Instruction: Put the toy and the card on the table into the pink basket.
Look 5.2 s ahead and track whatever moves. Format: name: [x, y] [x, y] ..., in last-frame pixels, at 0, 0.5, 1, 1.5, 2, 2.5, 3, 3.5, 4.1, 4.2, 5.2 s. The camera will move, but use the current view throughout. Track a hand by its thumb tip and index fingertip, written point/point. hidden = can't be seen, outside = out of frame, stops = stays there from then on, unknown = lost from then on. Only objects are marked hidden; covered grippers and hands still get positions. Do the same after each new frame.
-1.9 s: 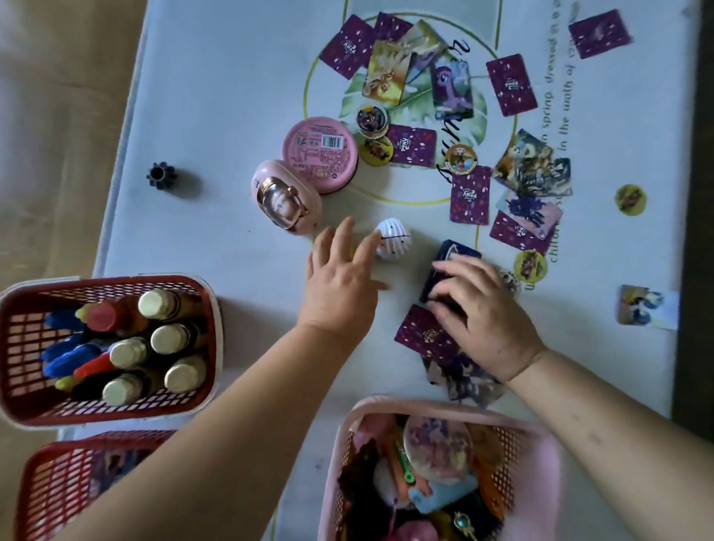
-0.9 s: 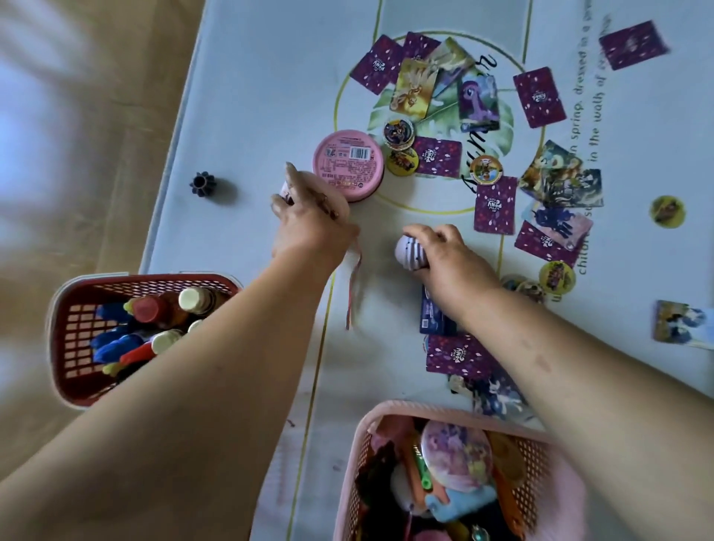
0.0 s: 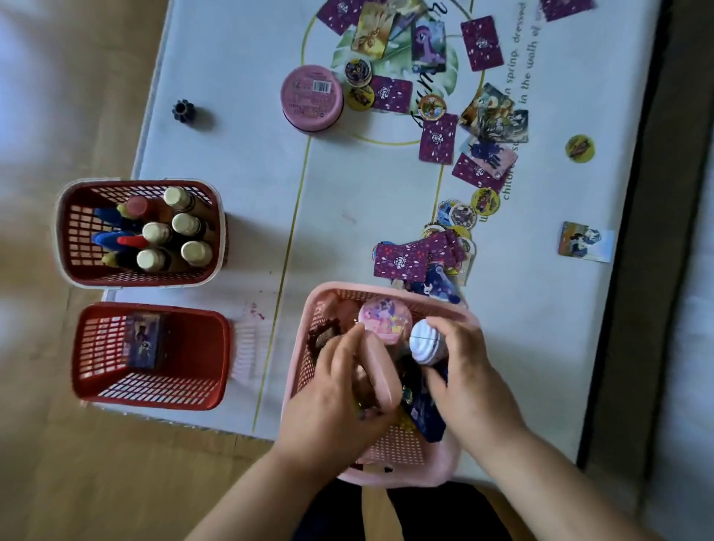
pink plastic basket: [382, 385] [386, 386] [385, 366] [385, 366] [385, 366] [385, 366] [385, 366] [376, 370] [459, 372] [502, 371] outside
pink oval case with gold trim: [376, 374] [411, 374] stops
dark blue box: [424, 404] [438, 411] [438, 411] [438, 411] [438, 411] [438, 411] hidden hidden hidden hidden hidden
round pink tin: [311, 98] [311, 98] [311, 98] [319, 121] [334, 178] [420, 251] [413, 404] [621, 380] stops
small black gear: [184, 112] [184, 112] [184, 112] [185, 108] [253, 164] [352, 245] hidden hidden hidden hidden hidden
left hand: [400, 416]/[364, 324] [379, 332]/[366, 305] [248, 140]/[232, 112] [212, 139]/[203, 111] [232, 138]/[232, 126] [372, 245]/[365, 231] [373, 381]/[364, 347] [300, 367]/[298, 362] [388, 371]/[396, 370] [437, 374]/[445, 368] outside
right hand: [422, 373]/[426, 321] [427, 322]/[423, 304] [326, 182]/[336, 140] [315, 179]/[319, 150] [314, 200]/[336, 144] [389, 267]/[444, 206] [385, 438]/[427, 347] [420, 418]/[465, 374] [562, 450]/[598, 412] [626, 474]/[672, 446] outside

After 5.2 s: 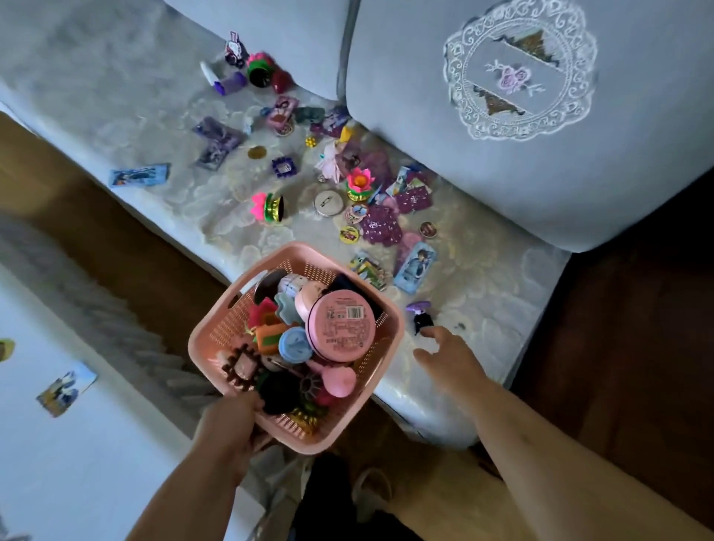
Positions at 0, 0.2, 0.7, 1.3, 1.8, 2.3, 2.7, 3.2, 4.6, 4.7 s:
pink plastic basket: [297, 346] [300, 326] [301, 283] [296, 266] [274, 245] [260, 181] [243, 148] [274, 131] [216, 126] [210, 131]
black figurine with purple base: [421, 316] [418, 312] [407, 246] [393, 214] [383, 192] [217, 117] stops
pink lotus toy with gold base: [360, 185] [360, 185] [360, 185] [360, 185] [360, 185] [365, 191] [376, 164] [222, 191] stops
pale pink doll: [331, 162] [331, 162] [331, 162] [331, 162] [331, 162] [331, 162] [331, 162] hidden [338, 175] [336, 180]
left hand: [261, 406]/[266, 392] [263, 365]/[268, 361] [254, 292]/[257, 294] [246, 266]/[252, 269] [227, 251]/[235, 253] [213, 184]/[220, 187] [201, 156]/[206, 155] [245, 144]/[249, 142] [205, 152]/[210, 148] [200, 158]/[205, 155]
right hand: [418, 346]/[422, 328] [407, 337]/[412, 310] [423, 259]/[421, 257] [367, 239]/[375, 216] [375, 176]/[381, 178] [333, 170]/[360, 161] [356, 109]/[365, 119] [376, 151]/[389, 149] [322, 159]/[339, 142] [324, 163]/[327, 150]

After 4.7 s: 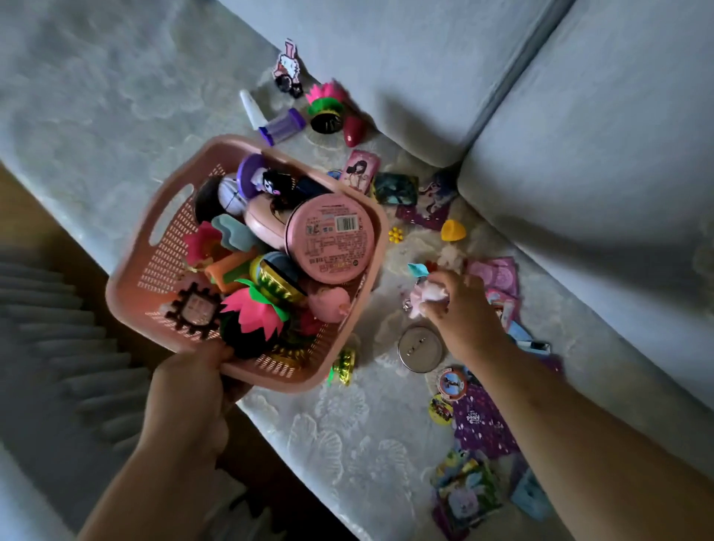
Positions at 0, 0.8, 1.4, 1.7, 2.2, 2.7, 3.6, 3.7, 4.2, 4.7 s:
pink plastic basket: [251, 263] [262, 284] [239, 282] [198, 306] [276, 282] [240, 242] [152, 166] [140, 183] stops
pink lotus toy with gold base: [343, 367] [343, 367] [343, 367] [348, 337] [198, 293] [45, 152] [45, 152] [45, 152] [45, 152] hidden
pale pink doll: [427, 297] [416, 264] [27, 102] [27, 102] [27, 102] [27, 102] [27, 102] [27, 102] hidden hidden
left hand: [234, 345]/[242, 331] [198, 362]/[209, 350] [159, 364]/[175, 360] [134, 395]/[144, 380] [173, 359]/[186, 357] [141, 306]/[154, 290] [112, 184]/[124, 177] [140, 196]/[155, 191] [292, 215]/[304, 205] [314, 196]/[316, 199]
right hand: [423, 303]/[428, 276] [418, 268]/[429, 255] [322, 288]/[336, 275] [332, 344]/[349, 329] [139, 323]/[144, 225] [279, 205]/[279, 171] [274, 244]/[276, 235] [286, 239]/[288, 233] [375, 268]/[378, 264] [387, 240]/[396, 222]

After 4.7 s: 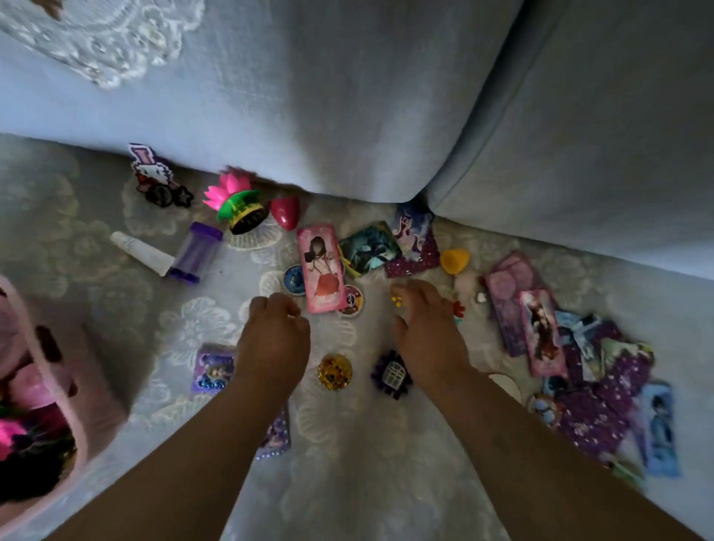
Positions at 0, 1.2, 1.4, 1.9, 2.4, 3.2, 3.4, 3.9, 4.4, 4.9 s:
yellow shell-shaped toy: [454, 261] [454, 261] [454, 261] [454, 261] [454, 261] [454, 261] [454, 261] [454, 254] [436, 251] outside
pink card with girl in red skirt: [322, 269] [385, 324] [385, 352] [377, 354] stops
small silver wand with red tip: [453, 342] [453, 342] [453, 342] [453, 342] [453, 343] [454, 322] hidden hidden hidden outside
left hand: [292, 314]/[294, 313] [374, 319]/[394, 268] [379, 331]/[386, 300] [391, 309]/[404, 287] [361, 297]/[365, 282] [316, 305]/[319, 287] [325, 295]/[324, 271] [315, 314]/[306, 317] [290, 312]/[295, 314] outside
right hand: [400, 313]/[395, 284] [517, 314]/[524, 323] [464, 314]/[483, 314] [490, 300]/[504, 287] [451, 324]/[444, 304] [451, 307]/[458, 296] [460, 287]/[456, 292] [453, 263]/[463, 242] [428, 253]/[440, 246] outside

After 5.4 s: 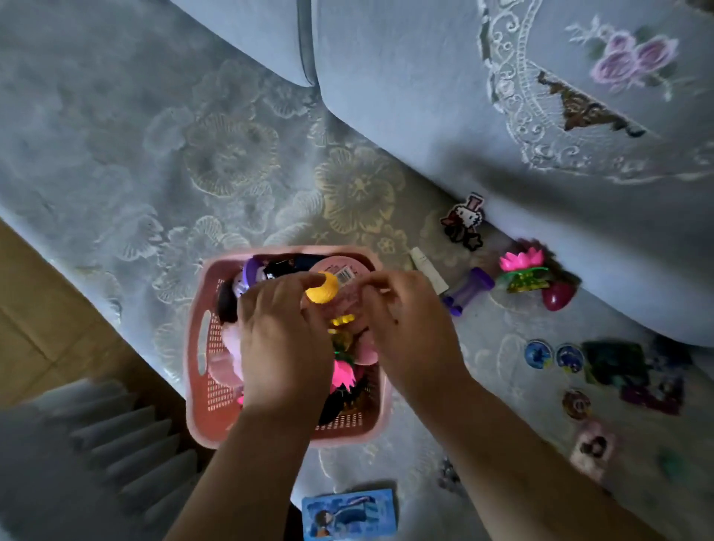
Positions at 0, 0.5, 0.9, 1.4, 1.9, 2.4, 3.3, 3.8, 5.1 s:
pink lotus toy with gold base: [524, 271] [524, 271] [523, 262] [536, 296] [340, 264] [261, 279] stops
purple hourglass: [467, 291] [463, 319] [498, 280] [518, 316] [360, 331] [293, 308] [206, 418] stops
small white tube: [428, 271] hidden hidden hidden [190, 277] [208, 290] [233, 308] stops
Hello Kitty charm: [465, 221] [465, 221] [465, 221] [487, 234] [234, 278] [225, 306] hidden hidden hidden
red strawberry toy: [559, 294] [559, 294] [559, 294] [559, 294] [559, 294] [559, 294] [559, 294] [579, 290] [272, 366]
small silver wand with red tip: [352, 333] [306, 330] stops
left hand: [298, 305]/[321, 279] [444, 274]/[450, 245] [432, 258]/[427, 248] [499, 256]/[480, 253] [209, 280]/[190, 265] [196, 315]/[206, 290] [256, 359]/[245, 323] [389, 350]/[394, 320] [391, 400]/[403, 370]
right hand: [365, 283]/[359, 277] [459, 347]/[477, 326] [494, 288]/[507, 274] [509, 319]/[518, 313] [340, 350]/[316, 305] [258, 333]/[262, 300] [455, 354]/[444, 349] [533, 311]/[552, 282] [530, 480]/[531, 451]

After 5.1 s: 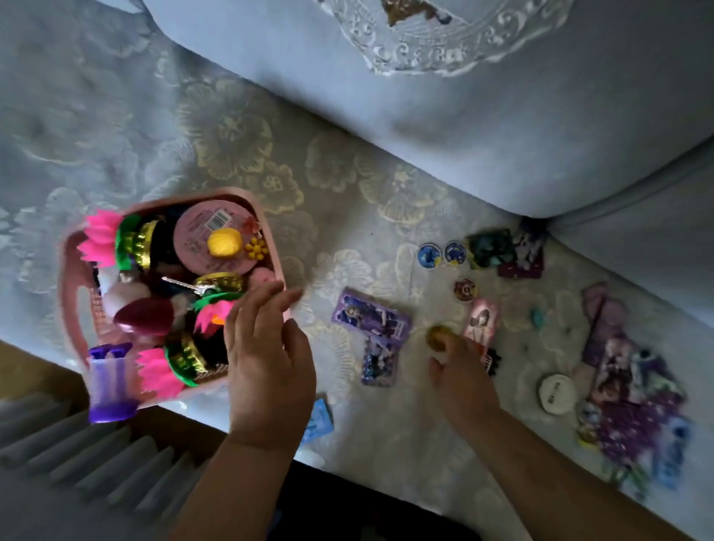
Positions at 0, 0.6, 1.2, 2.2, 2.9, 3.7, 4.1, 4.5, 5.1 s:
pink plastic basket: [173, 296] [173, 296] [173, 296] [173, 296] [173, 296] [173, 296] [204, 295] [217, 290] [223, 347]
dark purple window block: [491, 361] [491, 361] [491, 361] [570, 373] [542, 363] [260, 328] [293, 319] [317, 320] [317, 320]
small teal gem: [537, 318] [537, 318] [534, 319] hidden hidden hidden [302, 282] stops
left hand: [282, 322]/[290, 293] [408, 348]/[408, 329] [454, 364]/[452, 346] [472, 371]/[485, 354] [509, 377]/[502, 363] [109, 336]/[111, 308] [109, 367]/[122, 369] [99, 364]/[126, 359] [148, 493]/[156, 478]
right hand: [433, 359]/[433, 337] [478, 368]/[463, 318] [540, 341]/[539, 309] [579, 373]/[577, 365] [560, 361]/[559, 351] [258, 313]/[259, 299] [282, 323]/[282, 309] [283, 333]/[298, 314] [325, 372]/[304, 371]

